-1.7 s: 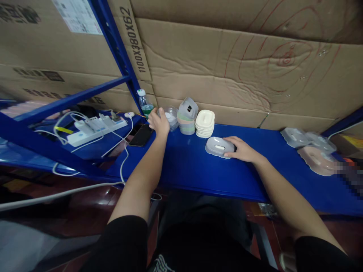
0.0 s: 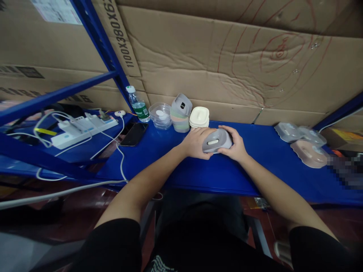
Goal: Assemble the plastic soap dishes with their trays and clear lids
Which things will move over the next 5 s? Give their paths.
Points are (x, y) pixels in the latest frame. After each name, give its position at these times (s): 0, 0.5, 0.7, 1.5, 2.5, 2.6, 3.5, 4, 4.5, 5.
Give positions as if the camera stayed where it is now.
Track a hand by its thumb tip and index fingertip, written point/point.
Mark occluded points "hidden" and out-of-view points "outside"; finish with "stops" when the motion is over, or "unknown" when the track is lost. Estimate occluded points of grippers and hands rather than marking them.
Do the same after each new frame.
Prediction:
grey plastic soap dish: (216, 141) (213, 140) (214, 139) (207, 127) (159, 99) (158, 99) (164, 99) (166, 98) (183, 100) (181, 100)
cream soap dish tray: hidden (219, 145) (220, 143) (221, 136) (222, 116) (219, 114) (201, 112) (198, 112) (198, 109) hidden
left hand: (211, 153)/(217, 130) (208, 152)/(213, 130) (209, 151)/(215, 130) (203, 138)/(205, 121) (171, 112)/(150, 96) (171, 111)/(150, 97) (176, 110)/(156, 95) (178, 109)/(158, 93) (169, 104)/(183, 111) (157, 101)/(172, 107)
right hand: (215, 151)/(220, 126) (215, 152)/(218, 127) (217, 146)/(221, 127) (235, 133)/(236, 133) (229, 124)/(232, 120) (226, 123)/(230, 119) (202, 121)/(203, 118) (198, 120)/(199, 117) (190, 122)/(188, 123) (184, 106)/(185, 110)

